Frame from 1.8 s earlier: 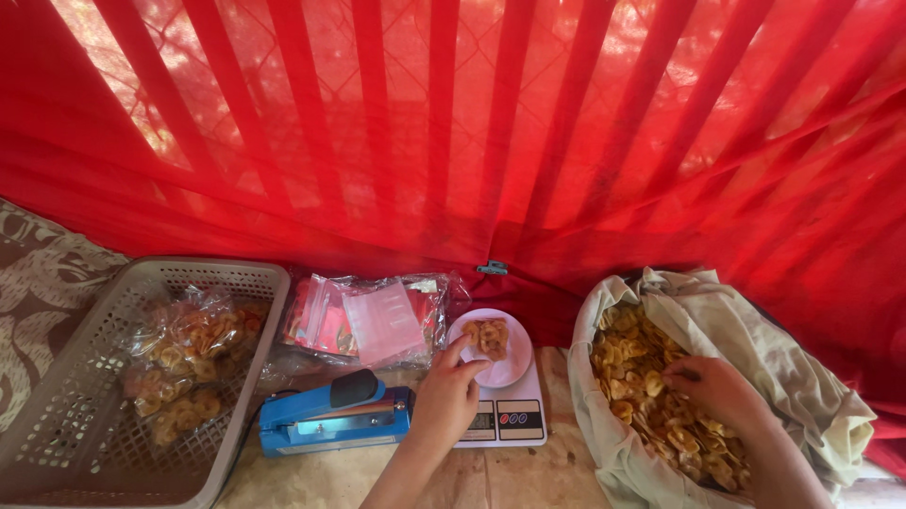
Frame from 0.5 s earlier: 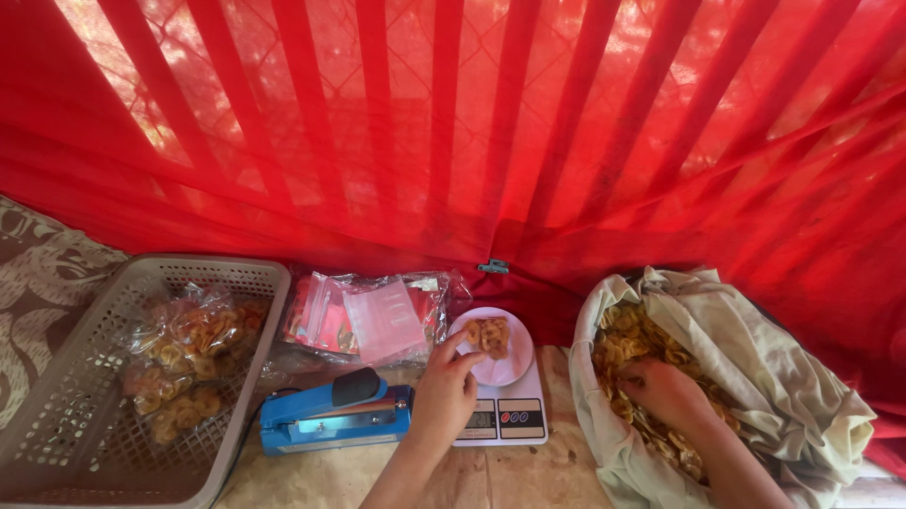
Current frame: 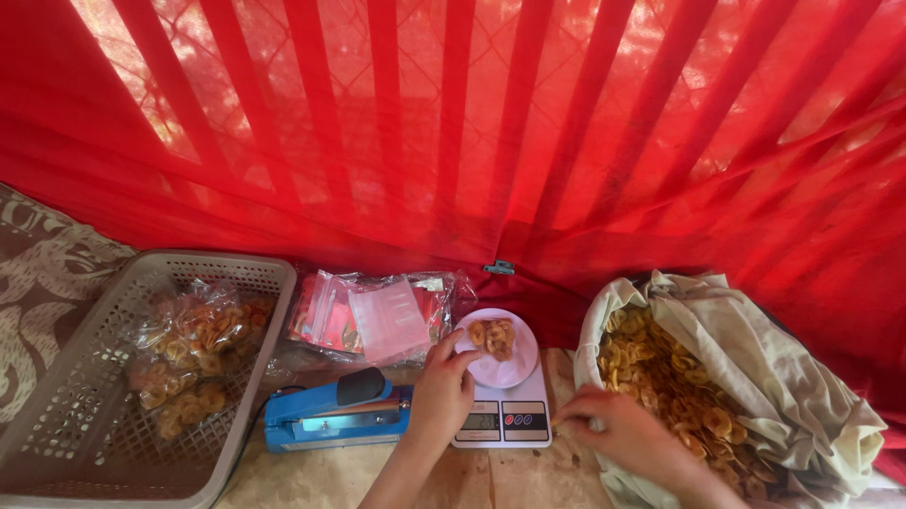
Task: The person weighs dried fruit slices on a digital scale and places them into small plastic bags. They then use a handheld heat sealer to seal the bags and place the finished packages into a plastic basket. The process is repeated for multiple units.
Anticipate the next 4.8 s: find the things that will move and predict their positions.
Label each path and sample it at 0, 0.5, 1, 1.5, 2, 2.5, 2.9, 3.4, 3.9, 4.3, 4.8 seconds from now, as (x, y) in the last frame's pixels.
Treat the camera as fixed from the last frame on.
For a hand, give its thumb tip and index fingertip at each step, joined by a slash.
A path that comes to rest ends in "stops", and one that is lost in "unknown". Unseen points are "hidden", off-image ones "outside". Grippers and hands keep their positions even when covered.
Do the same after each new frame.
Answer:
small clear bag of dried fruit slices: (491, 339) (489, 343) (490, 344) (491, 341) (515, 376) (523, 353) (516, 348) (523, 340) (508, 345) (505, 364) (496, 357)
left hand: (465, 375)/(479, 355) (463, 377)/(471, 371) (473, 385)/(486, 376) (472, 370)/(473, 350) (489, 378)/(491, 367) (521, 357)/(511, 347) (490, 333)/(459, 282) (486, 345)/(496, 341) (478, 328)/(488, 326) (477, 343)/(486, 340) (437, 368)/(441, 350)
right hand: (570, 428)/(556, 417) (569, 375)/(564, 357) (582, 384)/(573, 360) (531, 378)/(519, 351) (547, 371)/(544, 360) (560, 357)/(556, 316) (554, 329)/(545, 328) (559, 323)/(546, 323) (549, 327)/(532, 322) (537, 337)/(521, 328) (505, 330)/(486, 330)

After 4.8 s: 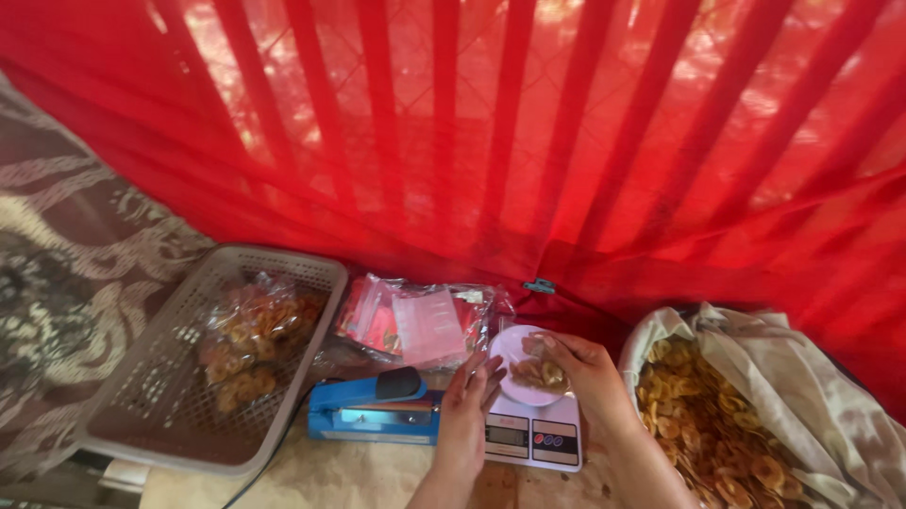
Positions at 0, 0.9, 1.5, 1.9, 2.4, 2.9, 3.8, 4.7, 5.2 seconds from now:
small clear bag of dried fruit slices: (538, 370) (385, 423) (347, 412) (345, 414) (361, 410) (354, 394) (360, 389) (359, 385) (364, 410)
left hand: (479, 375)/(484, 358) (365, 439)/(358, 419) (375, 444)/(343, 433) (377, 449)/(326, 435) (378, 436)/(327, 424) (376, 439)/(322, 423) (390, 434)/(359, 421) (379, 428)/(349, 420) (378, 426)/(346, 419)
right hand: (549, 345)/(530, 343) (403, 436)/(366, 430) (376, 430)/(347, 411) (357, 440)/(318, 422) (399, 381)/(373, 357) (393, 423)/(379, 398) (404, 412)/(388, 396) (398, 416)/(382, 392) (379, 403)/(355, 384)

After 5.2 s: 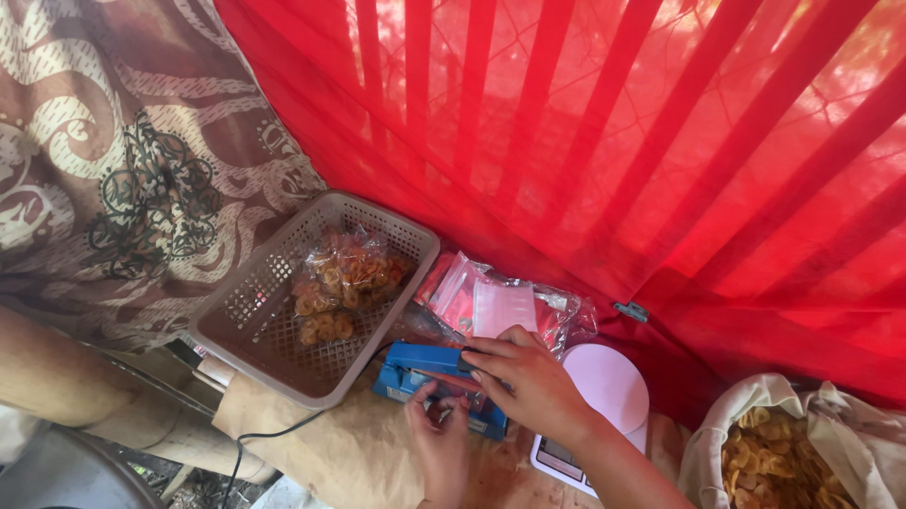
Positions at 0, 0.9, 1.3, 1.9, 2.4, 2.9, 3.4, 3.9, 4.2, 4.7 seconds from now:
small clear bag of dried fruit slices: (453, 382) (453, 365) (458, 361) (460, 364) (462, 366) (468, 392) (608, 428) (629, 435) (624, 440) (614, 438)
left hand: (462, 402)/(436, 384) (464, 405)/(432, 387) (442, 400)/(448, 404) (449, 402)/(454, 407) (456, 404)/(462, 410) (470, 393)/(480, 402) (611, 402)/(621, 411) (622, 433)/(621, 410) (617, 437)/(615, 425) (607, 427)/(605, 408)
right hand: (483, 383)/(465, 356) (485, 410)/(478, 383) (486, 409)/(482, 384) (490, 411)/(485, 387) (491, 411)/(486, 388) (493, 399)/(488, 365) (581, 434)/(590, 421) (661, 422)/(636, 419) (689, 418)/(669, 416) (673, 421)/(658, 426)

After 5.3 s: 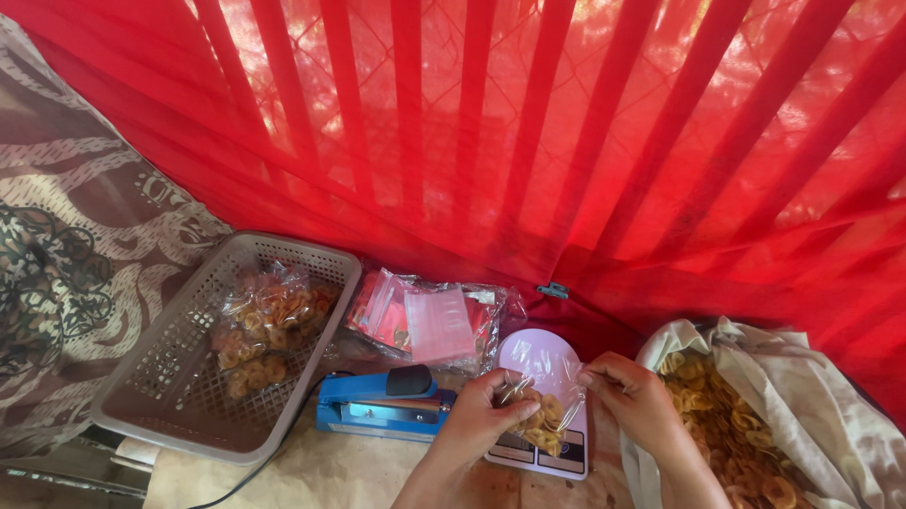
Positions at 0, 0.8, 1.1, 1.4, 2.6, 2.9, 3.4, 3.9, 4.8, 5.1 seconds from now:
small clear bag of dried fruit slices: (542, 407) (545, 377) (541, 380) (541, 380) (544, 382) (542, 384) (543, 387) (543, 390) (543, 396) (450, 349)
left hand: (533, 406)/(530, 388) (535, 376)/(533, 370) (534, 375)/(534, 368) (533, 375)/(533, 369) (536, 379)/(537, 371) (533, 378)/(535, 367) (533, 375)/(534, 371) (532, 379)/(533, 374) (532, 379)/(535, 375) (431, 336)/(438, 336)
right hand: (584, 379)/(580, 377) (544, 385)/(540, 369) (544, 380)/(537, 368) (545, 382)/(537, 370) (548, 384)/(541, 370) (553, 383)/(549, 372) (558, 383)/(551, 376) (553, 385)/(545, 370) (550, 385)/(541, 375) (554, 373)/(538, 361)

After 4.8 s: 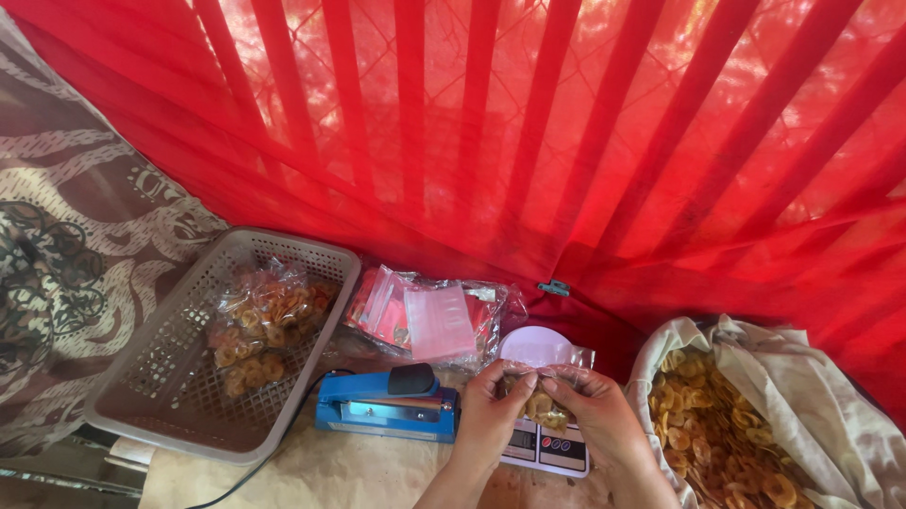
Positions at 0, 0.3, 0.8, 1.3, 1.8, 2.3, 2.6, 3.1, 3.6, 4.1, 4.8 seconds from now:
small clear bag of dried fruit slices: (545, 396) (451, 348) (249, 315) (280, 291) stops
small clear plastic bag: hidden hidden hidden hidden hidden (476, 336) (492, 336) (584, 339) (588, 320) (582, 338) (570, 388)
left hand: (533, 377)/(536, 374) (431, 333)/(439, 333) (303, 345)/(290, 326) (492, 399)/(494, 383) (460, 345)/(457, 342) (456, 346)/(453, 336) (485, 328)/(482, 319) (531, 360)/(542, 354) (457, 313)/(450, 316) (547, 344)/(552, 343) (554, 367)/(550, 369)
right hand: (551, 383)/(542, 374) (555, 371)/(539, 359) (480, 397)/(462, 366) (468, 375)/(461, 355) (487, 348)/(480, 336) (480, 359)/(464, 340) (500, 363)/(493, 351) (614, 342)/(607, 337) (617, 322)/(610, 319) (615, 331)/(607, 328) (585, 369)/(592, 362)

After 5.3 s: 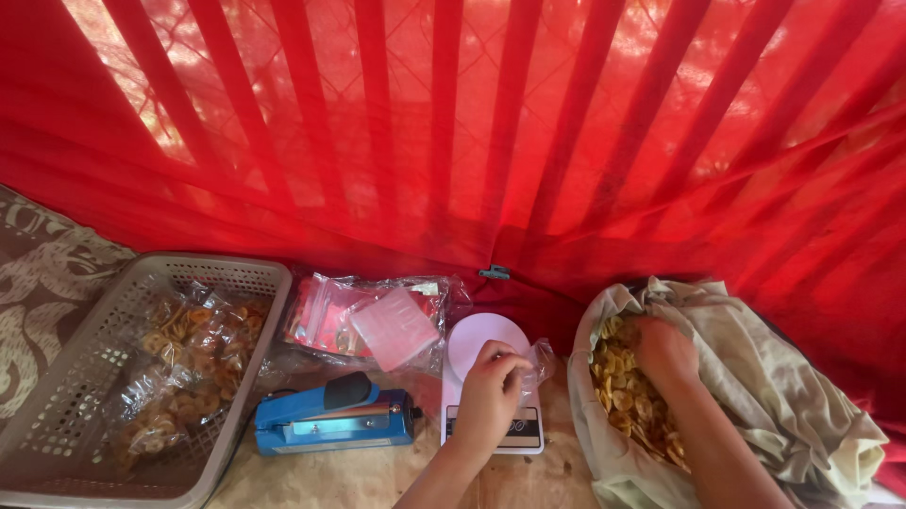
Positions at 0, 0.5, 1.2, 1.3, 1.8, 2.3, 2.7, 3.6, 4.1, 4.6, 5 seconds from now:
small clear plastic bag: (535, 365) (547, 361) (555, 350) (548, 344) (547, 355) (548, 357) (549, 361) (548, 360) (547, 360) (532, 350) (514, 346)
handful of dried fruit slices: hidden hidden hidden hidden (645, 333) (647, 348) (645, 358) (647, 353) (620, 353) (558, 328) hidden
left hand: (519, 373)/(526, 368) (537, 368)/(543, 349) (542, 352)/(547, 329) (535, 347)/(541, 325) (530, 356)/(535, 335) (531, 359)/(538, 340) (533, 361)/(540, 341) (530, 362)/(536, 341) (536, 361)/(536, 339) (517, 358)/(522, 332) (504, 349)/(509, 324)
right hand: (636, 334)/(627, 323) (597, 338)/(594, 329) (617, 327)/(613, 318) (628, 333)/(625, 320) (644, 331)/(640, 322) (643, 352)/(636, 348) (640, 345)/(628, 334) (651, 343)/(640, 335) (610, 343)/(598, 337) (560, 331)/(535, 308) (611, 332)/(594, 314)

